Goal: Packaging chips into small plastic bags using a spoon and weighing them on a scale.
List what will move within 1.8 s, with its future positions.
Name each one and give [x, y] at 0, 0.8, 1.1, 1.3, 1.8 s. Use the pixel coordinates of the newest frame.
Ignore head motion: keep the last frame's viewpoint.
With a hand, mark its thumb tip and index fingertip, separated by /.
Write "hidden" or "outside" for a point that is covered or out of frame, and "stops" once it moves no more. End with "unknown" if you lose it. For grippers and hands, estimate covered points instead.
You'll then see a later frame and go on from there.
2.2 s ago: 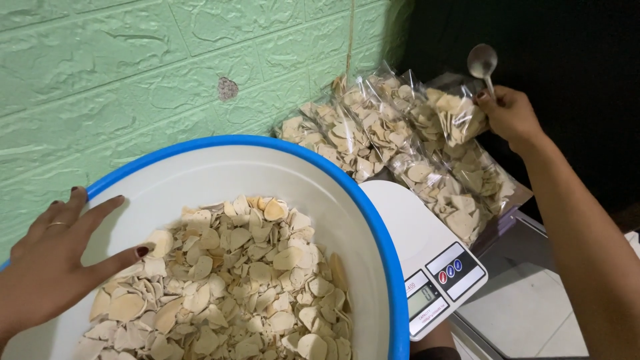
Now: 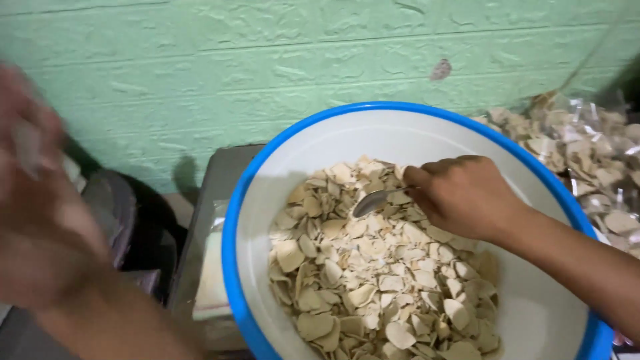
metal spoon: [382, 197] [388, 195] [388, 194] [392, 166] [479, 79]
empty clear plastic bag: hidden [215, 250] [208, 256] [162, 225] [433, 140]
right hand: [411, 191]/[418, 186] [424, 189]/[427, 187] [423, 189]/[424, 186] [431, 171]/[428, 163] [478, 111]/[448, 132]

